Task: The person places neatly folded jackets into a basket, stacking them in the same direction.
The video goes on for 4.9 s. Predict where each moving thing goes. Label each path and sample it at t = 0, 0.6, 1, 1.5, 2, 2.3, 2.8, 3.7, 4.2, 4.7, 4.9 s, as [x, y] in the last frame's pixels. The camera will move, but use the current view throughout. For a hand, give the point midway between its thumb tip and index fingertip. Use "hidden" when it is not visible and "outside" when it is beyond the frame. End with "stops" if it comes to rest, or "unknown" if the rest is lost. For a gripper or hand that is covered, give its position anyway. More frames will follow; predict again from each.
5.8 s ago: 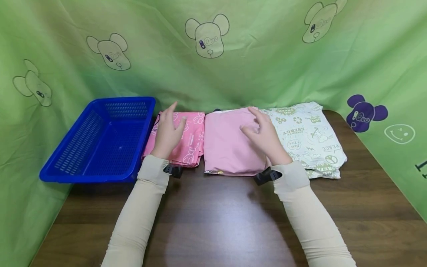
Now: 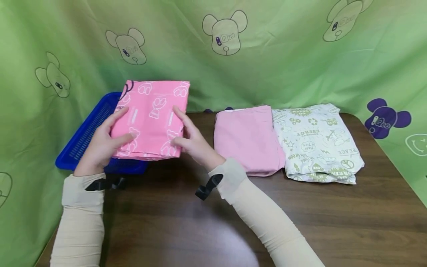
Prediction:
bright pink patterned folded jacket: [151, 118] [125, 118] [121, 126] [122, 138] stops
left hand: [144, 120] [114, 120] [113, 125] [136, 123] [180, 130] [202, 132] [215, 129] [224, 134] [228, 140] stops
right hand: [185, 124] [158, 123] [162, 127] [182, 135] [209, 137] [230, 133] [250, 127] [278, 124] [281, 130] [277, 132] [275, 132]

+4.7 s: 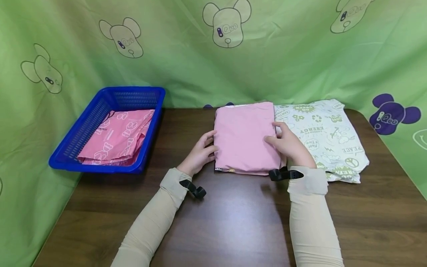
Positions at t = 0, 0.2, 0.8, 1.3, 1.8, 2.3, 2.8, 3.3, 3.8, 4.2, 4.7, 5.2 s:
plain light pink folded jacket: [246, 137] [245, 138] [237, 141] [233, 142] [230, 145] [229, 145] [226, 142] [223, 135] [217, 126] [209, 122] [187, 120] [158, 116]
left hand: [229, 139] [228, 139] [228, 140] [226, 139] [226, 140] [226, 139] [224, 138] [219, 131] [210, 121] [197, 116] [171, 112] [144, 105]
right hand: [280, 129] [278, 130] [268, 130] [264, 136] [260, 138] [259, 138] [255, 137] [253, 132] [253, 124] [248, 122] [228, 120] [203, 116]

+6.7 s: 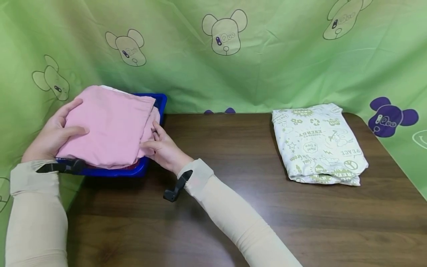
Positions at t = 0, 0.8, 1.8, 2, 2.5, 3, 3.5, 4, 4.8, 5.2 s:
plain light pink folded jacket: [109, 127] [112, 126] [115, 134] [111, 134] stops
left hand: [96, 114] [101, 111] [130, 128] [144, 132] [156, 138] [155, 138] [165, 136] [206, 131] [261, 137] [273, 140]
right hand: [158, 132] [153, 131] [151, 144] [154, 144] [192, 139] [231, 128] [255, 127] [273, 125] [308, 123] [332, 127]

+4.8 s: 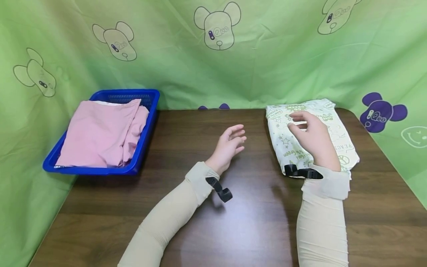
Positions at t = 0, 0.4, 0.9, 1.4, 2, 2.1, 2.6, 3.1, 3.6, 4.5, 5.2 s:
white folded jacket with green print: [312, 138] [312, 138] [312, 138] [307, 138] [299, 137] [296, 138] [275, 139] [255, 144] [250, 146] [247, 148] [242, 147]
left hand: [255, 133] [267, 136] [283, 143] [286, 145] [279, 146] [276, 146] [256, 149] [236, 155] [224, 145] [229, 139] [228, 140]
right hand: [302, 119] [325, 122] [350, 132] [348, 137] [336, 137] [333, 138] [313, 140] [292, 144] [296, 138] [283, 134] [273, 138]

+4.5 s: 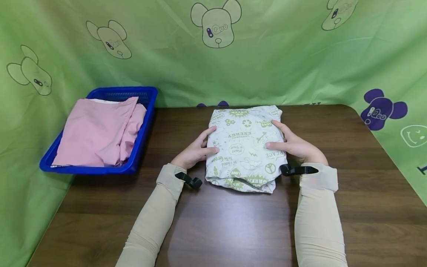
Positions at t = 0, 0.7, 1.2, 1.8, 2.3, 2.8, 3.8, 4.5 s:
white folded jacket with green print: [245, 147] [240, 146] [238, 145] [237, 140] [233, 134] [226, 126] [174, 118] [126, 108]
left hand: [228, 137] [226, 138] [224, 136] [222, 132] [217, 125] [208, 118] [152, 108] [102, 99]
right hand: [281, 132] [272, 136] [269, 135] [267, 131] [267, 124] [266, 115] [220, 104] [177, 95]

